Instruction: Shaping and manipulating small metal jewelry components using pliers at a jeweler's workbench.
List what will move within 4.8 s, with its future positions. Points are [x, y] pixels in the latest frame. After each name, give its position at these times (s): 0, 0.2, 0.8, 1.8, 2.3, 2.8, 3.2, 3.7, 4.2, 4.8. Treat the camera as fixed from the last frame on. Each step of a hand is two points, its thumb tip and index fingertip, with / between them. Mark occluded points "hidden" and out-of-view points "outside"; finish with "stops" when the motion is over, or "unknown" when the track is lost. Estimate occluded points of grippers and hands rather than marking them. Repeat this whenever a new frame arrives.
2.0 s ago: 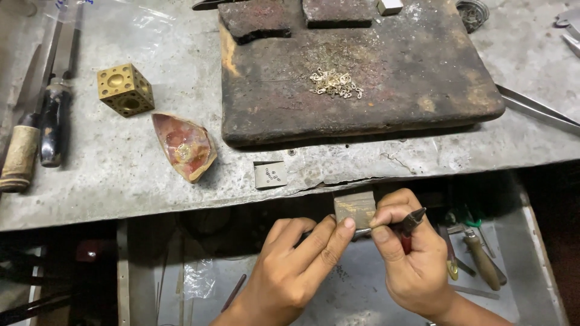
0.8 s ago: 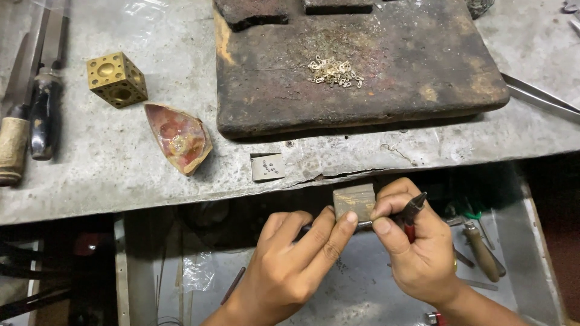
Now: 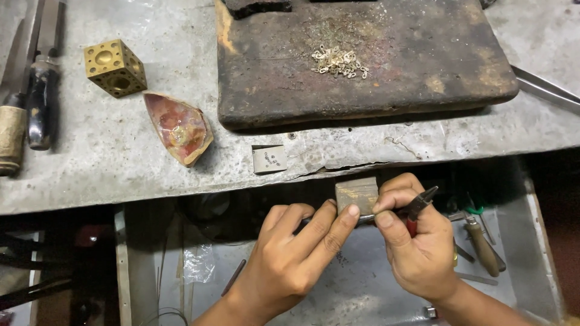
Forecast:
red-handled pointed pliers: [314, 222] [315, 222] [312, 230] [316, 225] [316, 226] [348, 219] [349, 220] [346, 222] [344, 224] [349, 218]
red-handled round-nose pliers: [412, 215] [412, 216] [411, 219] [402, 216] [399, 215] [406, 221] [402, 214] [296, 163] [324, 159] [360, 258]
left hand: [335, 232]/[353, 207] [336, 233]/[353, 207] [335, 227]/[352, 206] [330, 224]/[349, 203] [329, 224]/[349, 202] [324, 234]/[346, 204] [315, 238]/[347, 204] [320, 239]/[337, 219] [321, 243]/[345, 206] [320, 233]/[344, 202]
right hand: [382, 212]/[374, 212] [382, 212]/[376, 213] [403, 199]/[396, 184] [427, 189]/[383, 183] [432, 193]/[383, 185] [368, 217]/[366, 205] [367, 212]/[364, 209] [314, 154]/[282, 154] [289, 148]/[293, 147] [361, 262]/[357, 253]

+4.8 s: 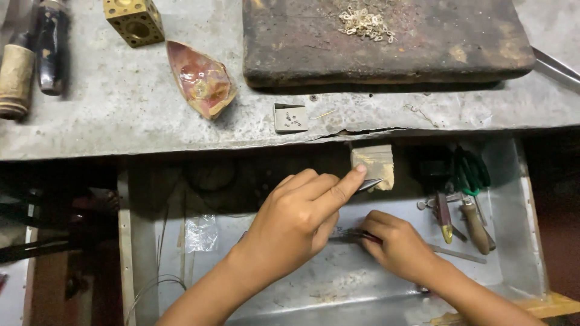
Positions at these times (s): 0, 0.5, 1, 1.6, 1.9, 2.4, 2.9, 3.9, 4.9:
red-handled pointed pliers: [364, 186] [366, 187] [366, 189] [368, 189] [367, 189] [367, 189] [364, 188] [381, 239] [391, 223]
red-handled round-nose pliers: [361, 235] [345, 240] [423, 230] [419, 190] [419, 189] [420, 188] [427, 176] [465, 209] [461, 206]
left hand: [333, 201]/[362, 169] [329, 199]/[367, 169] [334, 201]/[365, 171] [332, 194]/[362, 172] [333, 192]/[362, 171] [337, 195]/[363, 171] [339, 198]/[364, 168] [369, 243]/[405, 209] [356, 224]/[398, 200]
right hand: [362, 238]/[358, 230] [348, 244]/[350, 233] [407, 225]/[401, 222] [395, 181]/[391, 182] [393, 181]/[389, 182] [393, 183]/[389, 182] [395, 180]/[393, 167] [422, 221]/[421, 216] [438, 202]/[420, 183]

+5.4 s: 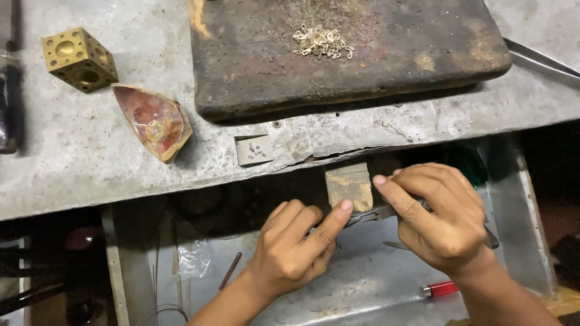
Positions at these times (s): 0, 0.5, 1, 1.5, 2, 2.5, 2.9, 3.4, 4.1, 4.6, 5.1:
red-handled pointed pliers: [352, 220] [353, 220] [351, 220] [351, 220] [349, 221] [350, 220] [350, 221] [356, 234] [363, 268] [323, 231] [303, 217]
red-handled round-nose pliers: [395, 211] [395, 212] [395, 214] [395, 214] [401, 213] [398, 213] [406, 207] [422, 224] [290, 147] [434, 191] [329, 234]
left hand: [331, 228]/[346, 206] [335, 226]/[348, 205] [335, 223]/[347, 205] [335, 224]/[346, 206] [333, 223]/[346, 206] [334, 221]/[346, 205] [330, 227]/[346, 205] [331, 247]/[359, 217] [331, 293]/[364, 250] [286, 266]/[313, 219] [272, 242]/[295, 204]
right hand: [420, 181]/[377, 179] [424, 187]/[379, 182] [417, 190]/[378, 184] [428, 190]/[382, 185] [426, 187]/[387, 180] [424, 187]/[381, 183] [399, 189]/[386, 176] [383, 229]/[379, 215] [305, 140]/[272, 140] [383, 169]/[395, 177] [334, 235]/[325, 232]

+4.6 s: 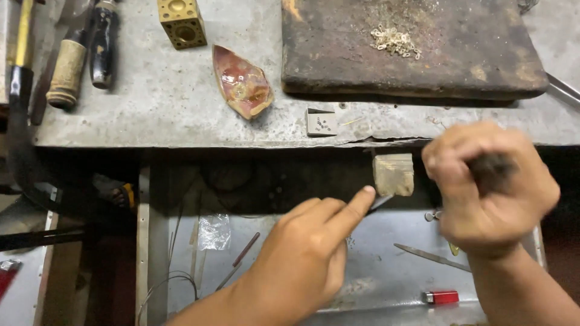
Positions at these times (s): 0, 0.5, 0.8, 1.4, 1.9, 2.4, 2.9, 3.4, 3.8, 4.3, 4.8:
red-handled pointed pliers: [375, 204] [365, 186] [363, 185] [389, 192] [388, 193] [382, 194] [387, 224] [410, 234] [411, 233] [391, 201] [388, 201]
red-handled round-nose pliers: [491, 172] [346, 228] [336, 231] [456, 204] [437, 202] [443, 199] [468, 223] [474, 219] [471, 217] [454, 207] [427, 199]
left hand: [333, 233]/[369, 191] [329, 207]/[362, 171] [329, 202]/[361, 170] [349, 202]/[385, 182] [356, 200]/[384, 179] [351, 199]/[385, 177] [371, 224]/[406, 197] [382, 237]/[422, 210] [380, 237]/[423, 210] [367, 208]/[390, 184] [370, 202]/[389, 184]
right hand: [446, 151]/[453, 159] [351, 230]/[343, 225] [346, 231]/[348, 230] [433, 195]/[429, 195] [414, 189]/[407, 190] [422, 192]/[422, 177] [424, 219]/[429, 207] [435, 225]/[433, 222] [436, 222]/[431, 222] [440, 192]/[435, 176] [450, 174]/[418, 168]

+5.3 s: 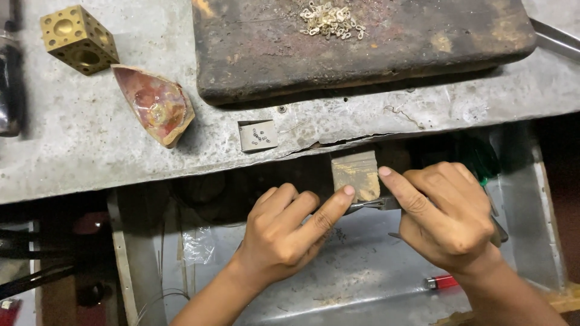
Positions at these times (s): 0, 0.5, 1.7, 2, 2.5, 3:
red-handled pointed pliers: [350, 208] [349, 208] [360, 267] [360, 268] [360, 265] [368, 238]
red-handled round-nose pliers: [397, 203] [396, 203] [410, 230] [410, 229] [410, 233] [435, 214]
left hand: [325, 210]/[350, 190] [322, 208]/[349, 189] [372, 277]/[395, 234] [369, 276]/[394, 235] [369, 275]/[392, 233] [338, 243]/[367, 212]
right hand: [428, 177]/[384, 170] [422, 175]/[382, 171] [392, 224]/[391, 199] [396, 218]/[384, 201] [397, 231]/[389, 198] [397, 222]/[395, 221]

